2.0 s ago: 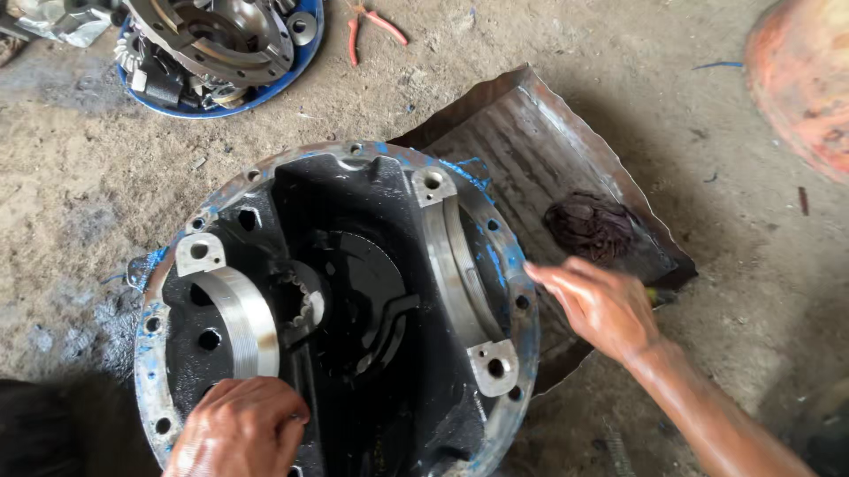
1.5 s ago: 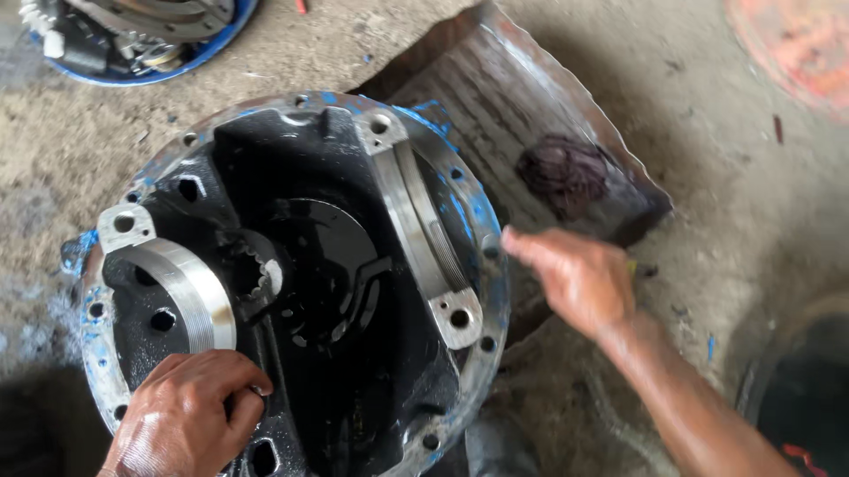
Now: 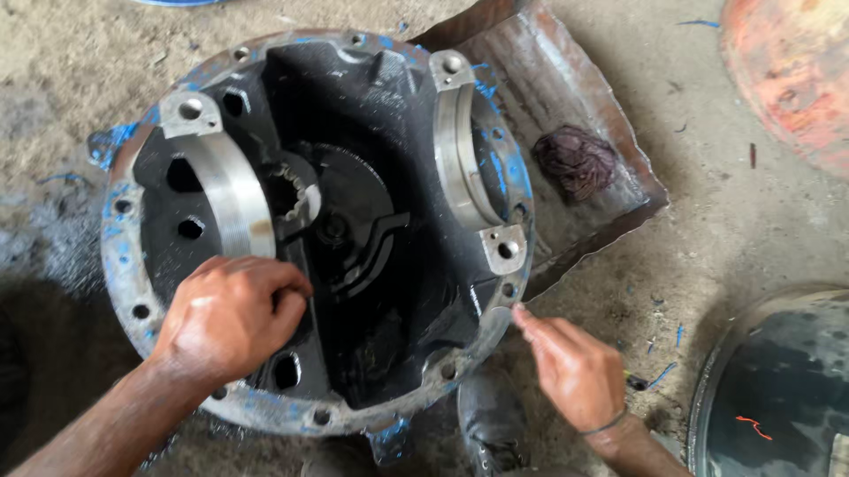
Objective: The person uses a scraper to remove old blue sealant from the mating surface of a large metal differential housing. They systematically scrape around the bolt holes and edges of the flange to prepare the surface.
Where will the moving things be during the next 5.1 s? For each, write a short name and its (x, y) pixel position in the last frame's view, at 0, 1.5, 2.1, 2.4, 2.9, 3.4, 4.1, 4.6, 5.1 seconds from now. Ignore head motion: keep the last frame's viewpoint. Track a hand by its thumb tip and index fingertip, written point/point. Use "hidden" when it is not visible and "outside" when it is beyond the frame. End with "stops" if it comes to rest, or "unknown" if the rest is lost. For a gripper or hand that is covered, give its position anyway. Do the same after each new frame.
yellow-handled scraper knife: (586, 355) (518, 8) (537, 45) (588, 92) (566, 95) (582, 98) (562, 84) (569, 99) (566, 111)
left hand: (298, 287)/(295, 286) (273, 318)/(285, 323) (304, 301)/(297, 315) (284, 297)/(278, 315) (275, 307)/(280, 312) (284, 309)/(290, 311) (283, 303)/(289, 300) (293, 300)/(291, 299) (295, 296)/(296, 292)
right hand: (521, 358)/(499, 331) (465, 58)/(464, 52) (496, 77)/(486, 69) (524, 91)/(516, 78) (503, 88)/(500, 80) (509, 79)/(503, 74) (500, 80)/(493, 76) (498, 78)/(494, 76) (494, 81)/(486, 79)

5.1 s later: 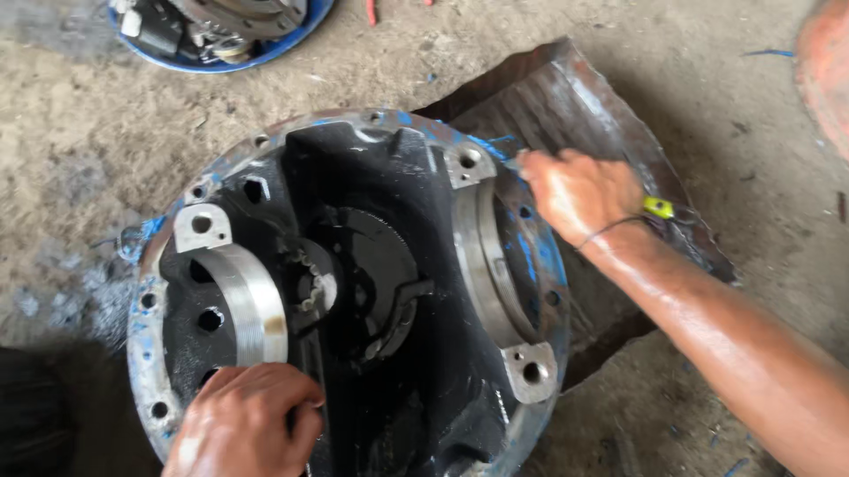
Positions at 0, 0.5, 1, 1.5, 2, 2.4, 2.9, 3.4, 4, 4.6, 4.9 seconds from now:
yellow-handled scraper knife: (604, 191) (614, 177) (615, 118) (555, 84) (613, 86) (618, 121) (573, 169) (583, 175) (569, 99) (609, 110) (615, 199)
left hand: (304, 399)/(306, 392) (296, 410)/(302, 409) (289, 405)/(297, 412) (304, 400)/(298, 421) (288, 406)/(298, 409) (301, 404)/(307, 397) stops
right hand: (519, 158)/(511, 151) (536, 166)/(541, 163) (527, 137)/(527, 130) (500, 128)/(505, 127) (541, 127)/(529, 127) (536, 147)/(532, 146) (538, 137)/(538, 128) (532, 157)/(533, 157) (500, 127)/(495, 122) (537, 134)/(533, 128) (580, 193)/(568, 172)

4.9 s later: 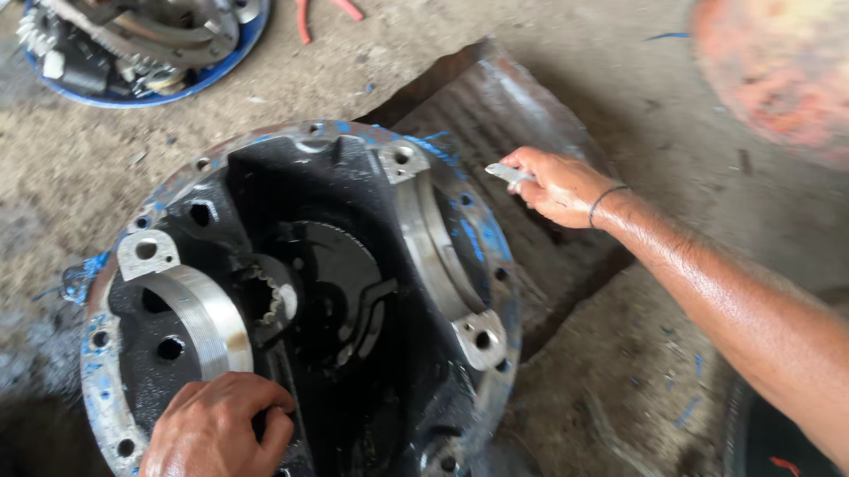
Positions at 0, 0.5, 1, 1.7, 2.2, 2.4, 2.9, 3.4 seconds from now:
yellow-handled scraper knife: (547, 186) (614, 257) (512, 162) (510, 237) (556, 236) (526, 155) (456, 137) (505, 207)
left hand: (278, 408)/(281, 410) (266, 409)/(273, 395) (267, 430)/(275, 424) (279, 442)/(280, 433) (283, 426)/(281, 420) (273, 426)/(271, 417) (271, 430)/(272, 422) (273, 420)/(273, 408)
right hand: (515, 184)/(504, 167) (586, 248)/(569, 241) (483, 204)/(478, 206) (469, 236)/(474, 235) (484, 231)/(497, 236) (490, 200)/(484, 196) (460, 195)/(449, 197) (481, 221)/(490, 221)

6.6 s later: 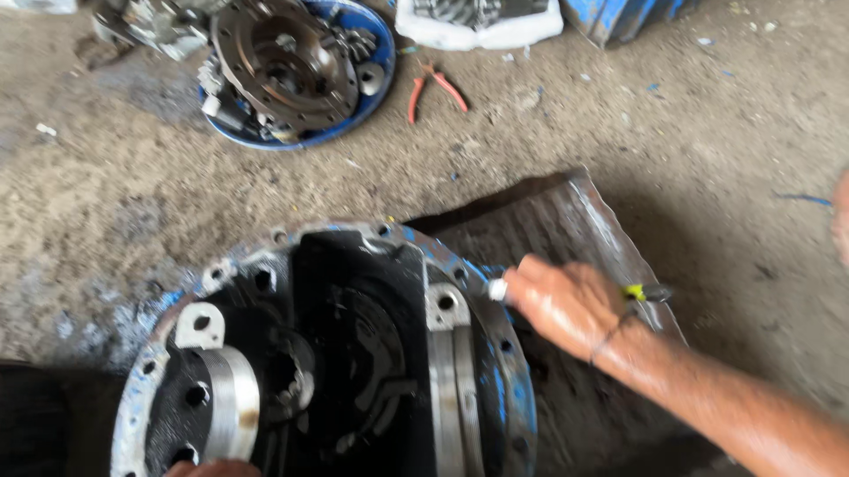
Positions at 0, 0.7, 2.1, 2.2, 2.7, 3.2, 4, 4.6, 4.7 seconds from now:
yellow-handled scraper knife: (581, 291) (584, 321) (598, 352) (594, 318) (543, 247) (555, 264) (566, 230) (583, 250) (587, 256)
left hand: (252, 472)/(253, 468) (294, 459)/(300, 442) (459, 245)/(459, 241) (454, 232)/(455, 230) (463, 273)/(446, 264) (474, 271)/(473, 264) (485, 264)/(468, 262) (477, 275)/(477, 274) (476, 276)/(482, 274)
right hand: (513, 306)/(511, 302) (535, 307)/(531, 292) (557, 350)/(554, 318) (563, 324)/(559, 296) (516, 267)/(504, 254) (518, 271)/(514, 261) (510, 266)/(515, 271) (527, 273)/(514, 267) (530, 275)/(516, 268)

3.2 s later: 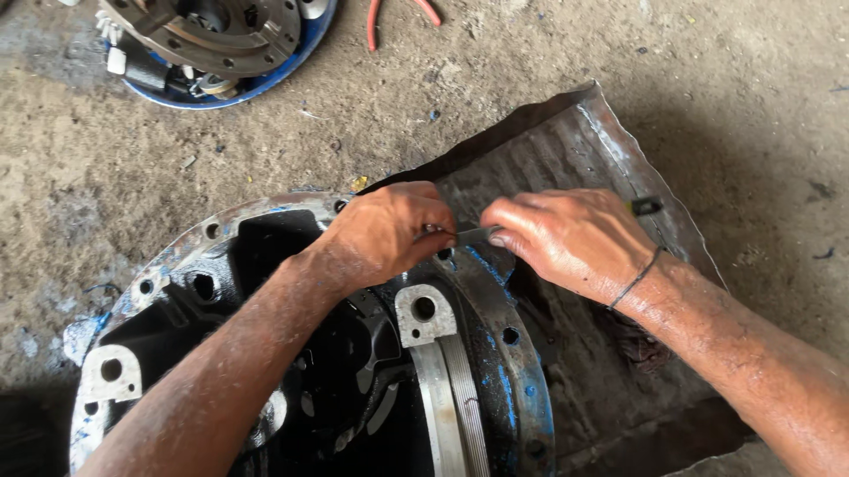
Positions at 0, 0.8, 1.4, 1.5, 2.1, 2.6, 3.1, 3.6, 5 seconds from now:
yellow-handled scraper knife: (552, 221) (563, 176) (587, 197) (592, 204) (598, 223) (685, 246) (571, 185) (590, 202) (598, 334)
left hand: (450, 244)/(449, 233) (465, 230)/(445, 230) (459, 242)/(458, 239) (458, 243)/(464, 239) (476, 264)/(477, 251) (458, 214)/(457, 206) (456, 239)/(454, 223) (444, 250)/(452, 225) (437, 214)/(444, 201)
right hand: (506, 235)/(500, 222) (495, 230)/(503, 235) (518, 234)/(502, 226) (523, 236)/(504, 229) (531, 258)/(528, 247) (593, 272)/(582, 259) (502, 238)/(502, 245) (505, 247)/(501, 250) (501, 298)/(506, 284)

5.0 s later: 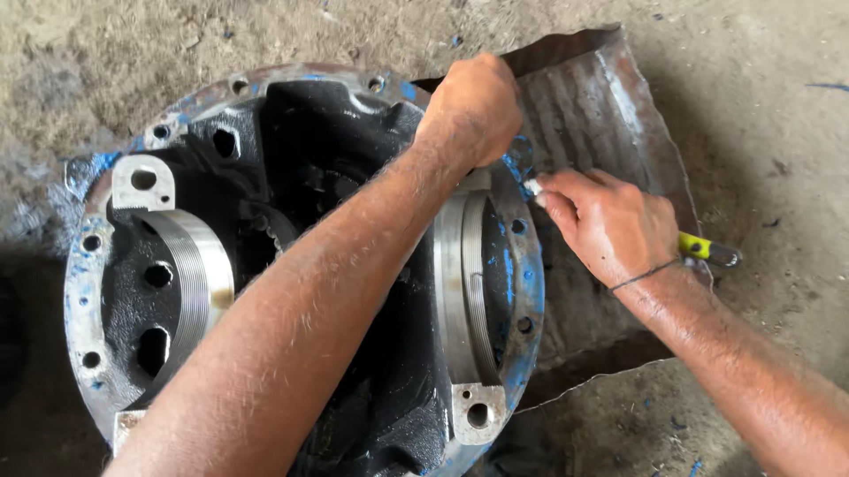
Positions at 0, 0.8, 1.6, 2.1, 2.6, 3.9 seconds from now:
yellow-handled scraper knife: (631, 223) (609, 226) (593, 216) (593, 214) (576, 235) (552, 217)
left hand: (488, 113)/(493, 104) (500, 59)/(506, 57) (510, 31)/(484, 52) (512, 15)/(484, 58) (507, 15)/(490, 59) (518, 54)/(489, 79)
right hand: (546, 189)/(550, 179) (528, 189)/(537, 181) (508, 167)/(518, 167) (510, 160)/(520, 164) (527, 208)/(521, 190) (508, 192)/(507, 173)

